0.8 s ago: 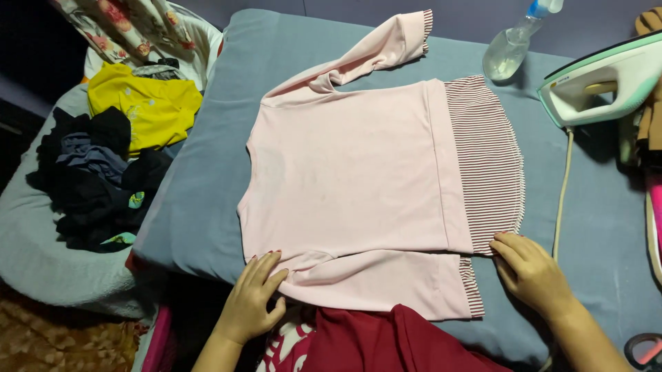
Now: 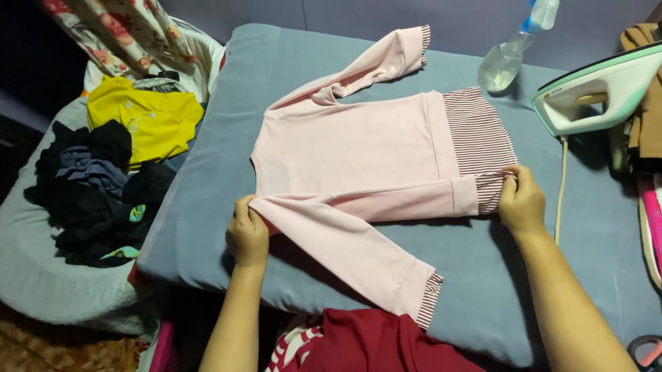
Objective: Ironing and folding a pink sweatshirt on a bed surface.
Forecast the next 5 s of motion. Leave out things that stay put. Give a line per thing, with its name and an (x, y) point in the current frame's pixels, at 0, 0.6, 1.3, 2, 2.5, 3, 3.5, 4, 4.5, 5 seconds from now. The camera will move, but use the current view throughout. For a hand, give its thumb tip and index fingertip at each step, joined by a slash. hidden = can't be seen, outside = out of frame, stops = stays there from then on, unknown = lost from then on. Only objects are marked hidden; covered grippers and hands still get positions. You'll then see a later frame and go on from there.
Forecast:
pink sweatshirt with striped trim: (367, 160) (371, 156) (361, 158) (360, 159) (366, 165) (365, 196) (376, 191) (374, 199) stops
left hand: (250, 206)/(251, 195) (266, 195)/(259, 194) (268, 196)/(261, 196) (274, 223)/(261, 214) (251, 216)/(248, 214) (230, 240)/(227, 230) (400, 236)/(391, 203) (443, 251)/(440, 210) (442, 252)/(441, 212) (371, 239)/(362, 200)
right hand: (509, 176)/(507, 170) (425, 242)/(434, 233) (441, 80)/(444, 83) (479, 159)/(480, 152) (502, 204)/(497, 187) (511, 278)/(503, 252) (473, 211)/(476, 200) (459, 203)/(462, 205) (474, 201)/(479, 203) (426, 221)/(438, 193)

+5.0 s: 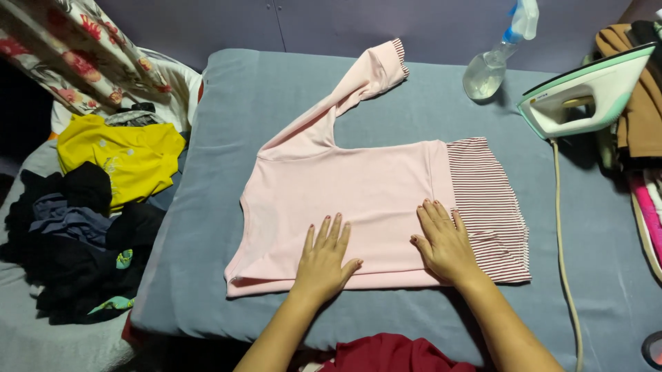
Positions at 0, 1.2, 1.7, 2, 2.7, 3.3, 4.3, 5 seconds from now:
pink sweatshirt with striped trim: (364, 217) (365, 240) (363, 238) (361, 241) (355, 234) (371, 241) (362, 242) (359, 241)
left hand: (362, 262)/(348, 223) (251, 214)/(250, 216) (255, 223)/(248, 219) (254, 227)/(250, 227) (251, 225)/(252, 220) (264, 225)/(262, 214) (422, 226)/(406, 189) (431, 244)/(417, 201)
right hand: (415, 236)/(422, 206) (496, 213)/(482, 202) (416, 156)/(412, 151) (357, 94)/(368, 88) (362, 322)/(326, 292) (427, 266)/(422, 245) (460, 189)/(456, 192) (462, 177)/(459, 181)

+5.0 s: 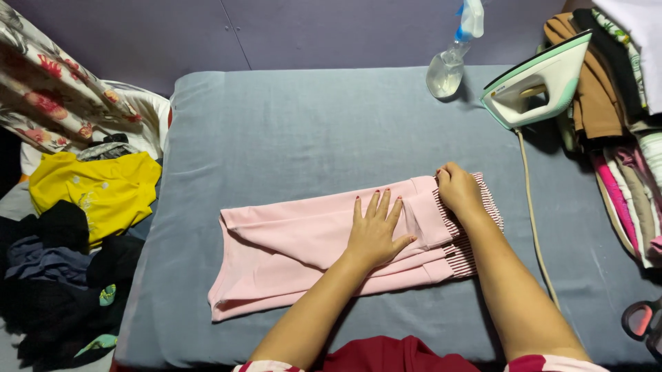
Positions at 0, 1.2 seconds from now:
left hand: (415, 239)/(398, 198) (383, 206)/(401, 189)
right hand: (442, 171)/(439, 174) (461, 188)/(462, 186)

